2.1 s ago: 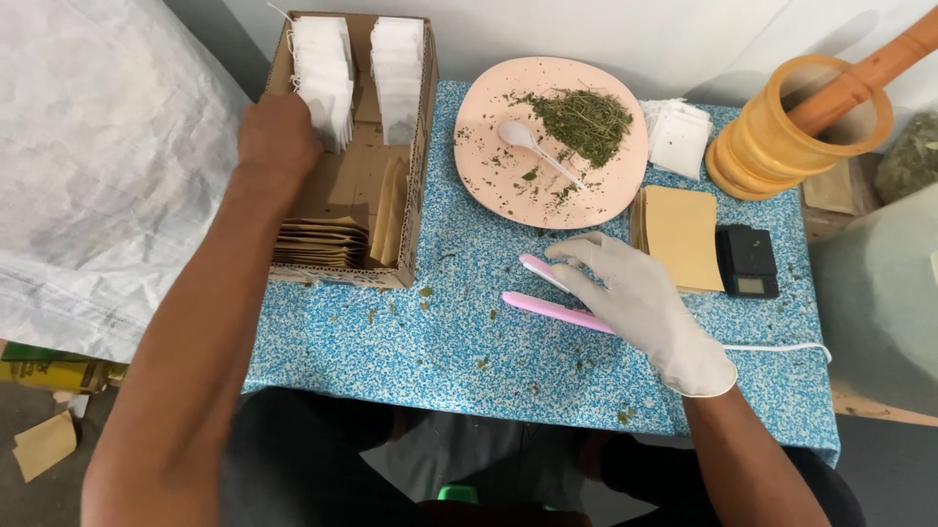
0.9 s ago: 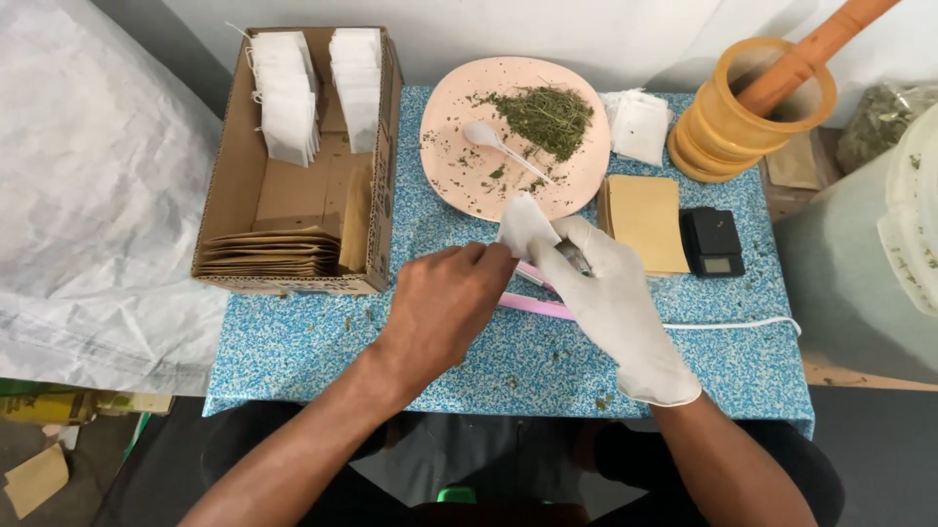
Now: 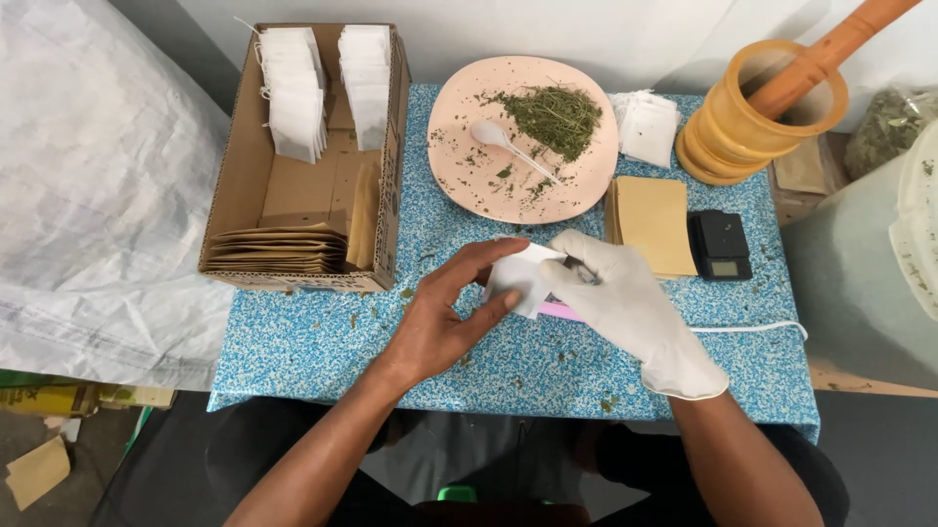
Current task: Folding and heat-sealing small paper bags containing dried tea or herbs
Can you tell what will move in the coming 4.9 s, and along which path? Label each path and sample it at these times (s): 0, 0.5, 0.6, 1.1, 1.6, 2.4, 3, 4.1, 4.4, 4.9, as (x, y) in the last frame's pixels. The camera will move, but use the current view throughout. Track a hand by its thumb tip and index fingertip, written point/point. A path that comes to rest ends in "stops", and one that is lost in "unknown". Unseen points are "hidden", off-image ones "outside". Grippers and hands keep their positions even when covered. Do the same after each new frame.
white tea bag: (525, 278) (510, 282) (495, 275) (471, 255) (467, 254) (491, 280) (490, 280) (493, 287) stops
pink heat-sealing iron: (560, 307) (560, 307) (560, 307) (539, 291) (558, 277) (554, 281) (555, 278) (550, 281) stops
left hand: (510, 294)/(521, 242) (499, 287)/(503, 226) (484, 278)/(486, 219) (460, 264)/(459, 201) (455, 265)/(450, 199) (486, 290)/(486, 230) stops
right hand: (543, 267)/(540, 281) (534, 266)/(526, 270) (532, 265)/(533, 260) (529, 319)/(548, 268) (547, 299)/(563, 266) (562, 303)/(548, 264) (559, 298)/(547, 272) (553, 303)/(543, 266) stops

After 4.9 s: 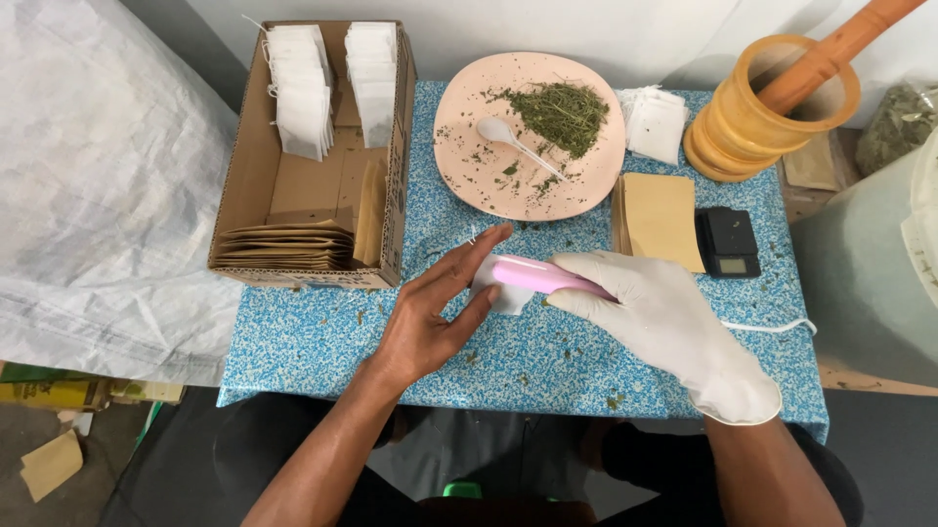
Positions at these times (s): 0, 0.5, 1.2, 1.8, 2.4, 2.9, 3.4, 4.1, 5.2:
white tea bag: (503, 288) (504, 291) (511, 294) (514, 297) (512, 296) (514, 299) (519, 303) hidden (512, 300)
left hand: (495, 292)/(496, 232) (496, 294)/(497, 233) (502, 297)/(504, 235) (503, 299)/(504, 236) (502, 300)/(511, 235) (503, 299)/(510, 233) (508, 305)/(513, 239) (499, 298)/(473, 206) (498, 294)/(512, 282)
right hand: (554, 295)/(549, 268) (554, 301)/(544, 270) (553, 299)/(546, 271) (548, 302)/(544, 270) (547, 296)/(539, 262) (545, 299)/(538, 261) (547, 298)/(538, 263) (545, 301)/(533, 272) (541, 298)/(531, 261)

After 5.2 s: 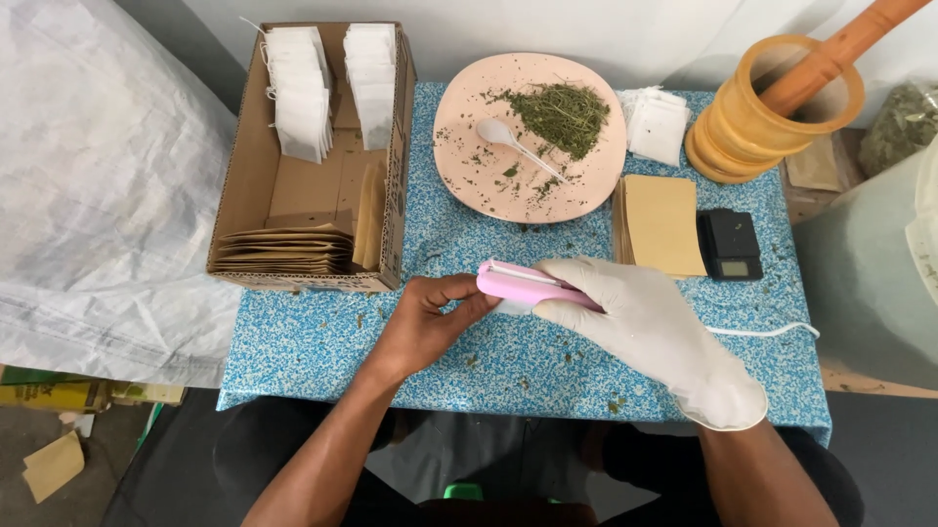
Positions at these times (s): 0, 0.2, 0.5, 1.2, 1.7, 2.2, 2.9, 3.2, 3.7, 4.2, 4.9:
white tea bag: (511, 305) (513, 308) (512, 307) (512, 304) (511, 305) hidden hidden hidden (509, 288) (501, 286) (492, 286)
pink heat-sealing iron: (538, 287) (535, 289) (535, 288) (535, 288) (532, 290) (532, 288) (533, 281) (529, 276) (533, 267) (526, 269) (516, 266)
left hand: (498, 298)/(512, 286) (503, 300)/(515, 289) (501, 299)/(515, 289) (504, 312)/(511, 266) (502, 302)/(512, 271) (504, 296)/(512, 269) (507, 287)/(516, 254) (504, 277)/(512, 245) (499, 281)/(512, 282) (495, 283)/(501, 285) (481, 280)/(479, 278)
right hand: (541, 303)/(531, 265) (537, 307)/(526, 267) (536, 305)/(526, 266) (536, 305)/(525, 269) (533, 306)/(521, 275) (532, 303)/(524, 275) (529, 293)/(517, 263) (522, 287)/(517, 259) (530, 276)/(526, 246) (520, 285)/(512, 264) (514, 273)/(504, 271)

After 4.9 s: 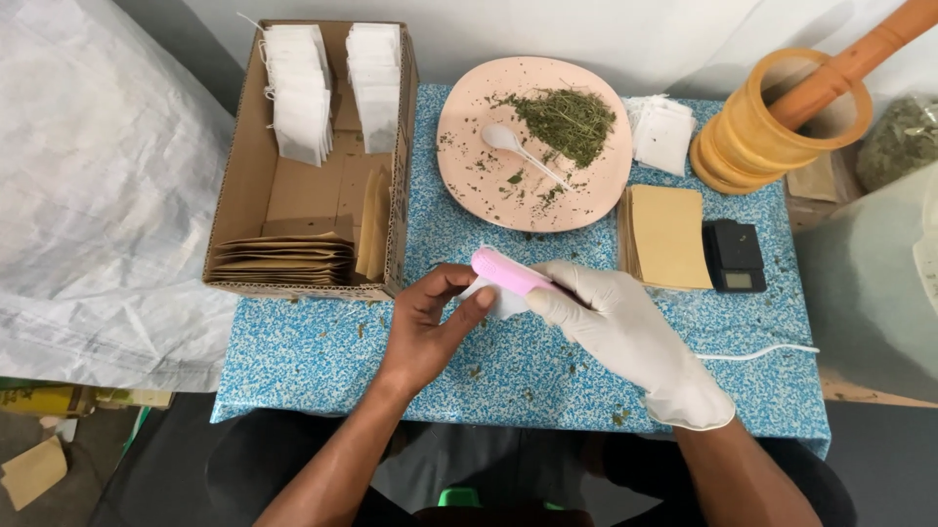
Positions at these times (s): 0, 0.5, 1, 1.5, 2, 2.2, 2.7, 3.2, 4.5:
white tea bag: (501, 299) (502, 306) (506, 301) (510, 304) (511, 302) (511, 304) (512, 308) (507, 326) (512, 316)
left hand: (490, 293)/(488, 291) (494, 300)/(489, 294) (492, 301)/(488, 295) (493, 297)/(495, 253) (493, 294)/(478, 253) (502, 308)/(504, 254) (502, 312)/(497, 237) (506, 311)/(497, 230) (505, 309)/(493, 224)

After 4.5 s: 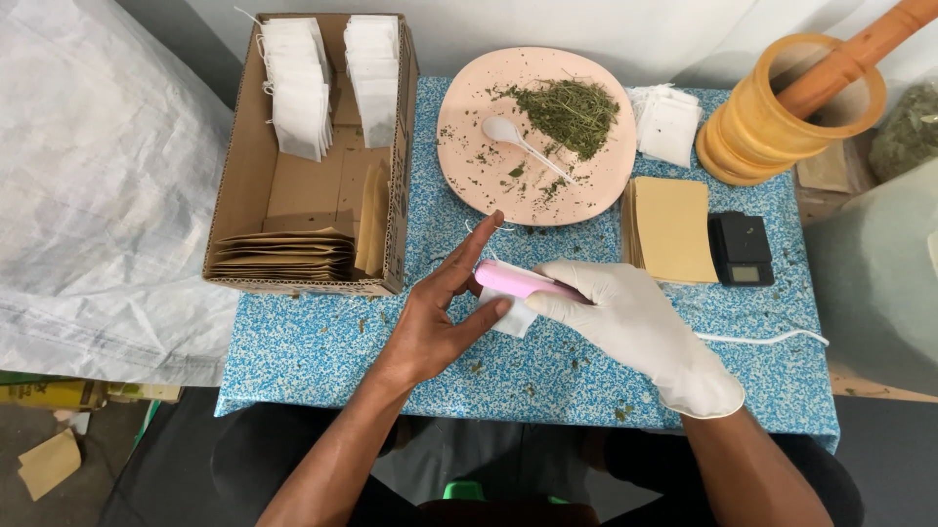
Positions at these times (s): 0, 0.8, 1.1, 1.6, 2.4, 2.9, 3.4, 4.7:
white tea bag: (511, 312) (510, 318) (510, 320) (509, 314) (507, 309) (491, 277) stops
pink heat-sealing iron: (532, 285) (536, 288) (532, 291) (531, 288) (535, 284) (580, 252) (567, 275) (583, 306)
left hand: (504, 305)/(491, 218) (506, 309)/(494, 225) (503, 308)/(496, 226) (500, 305)/(488, 220) (496, 305)/(485, 221) (480, 285)/(456, 204) stops
right hand: (530, 300)/(526, 277) (532, 300)/(523, 270) (531, 301)/(523, 277) (531, 298)/(524, 283) (525, 294)/(527, 258) (565, 258)/(580, 222) (544, 290)/(564, 258) (616, 275)/(638, 218)

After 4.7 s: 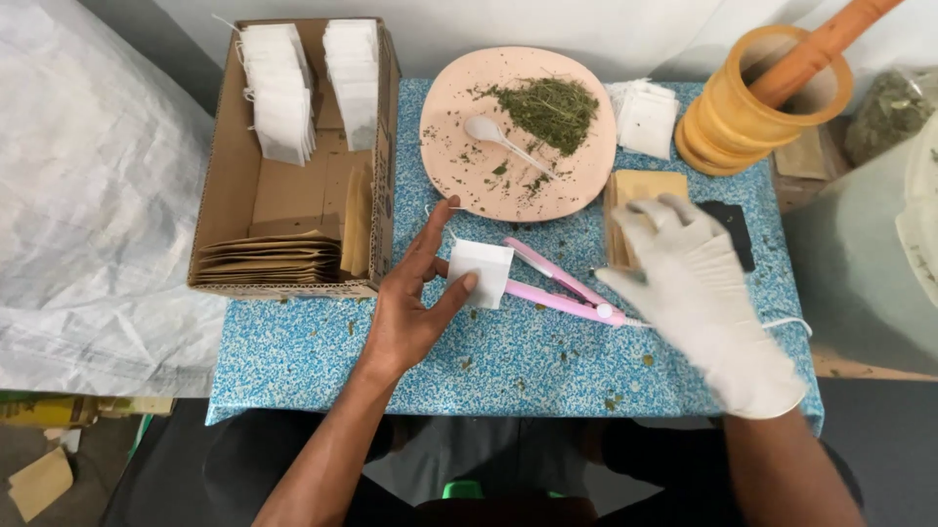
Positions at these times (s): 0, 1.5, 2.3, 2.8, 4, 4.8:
white tea bag: (479, 274) (479, 278) (481, 279) (489, 286) (497, 300) (497, 306)
brown paper envelope: (654, 209) (657, 221) (616, 188) (534, 262) (474, 319) (473, 324)
left hand: (468, 280)/(441, 203) (473, 283)/(443, 206) (473, 284)/(443, 207) (477, 296)/(452, 210) (493, 309)/(482, 224) (494, 313)/(486, 228)
right hand: (598, 267)/(618, 210) (710, 190)/(705, 192) (682, 206)/(653, 201) (591, 238)/(555, 241) (542, 269)/(509, 268) (507, 283)/(474, 260)

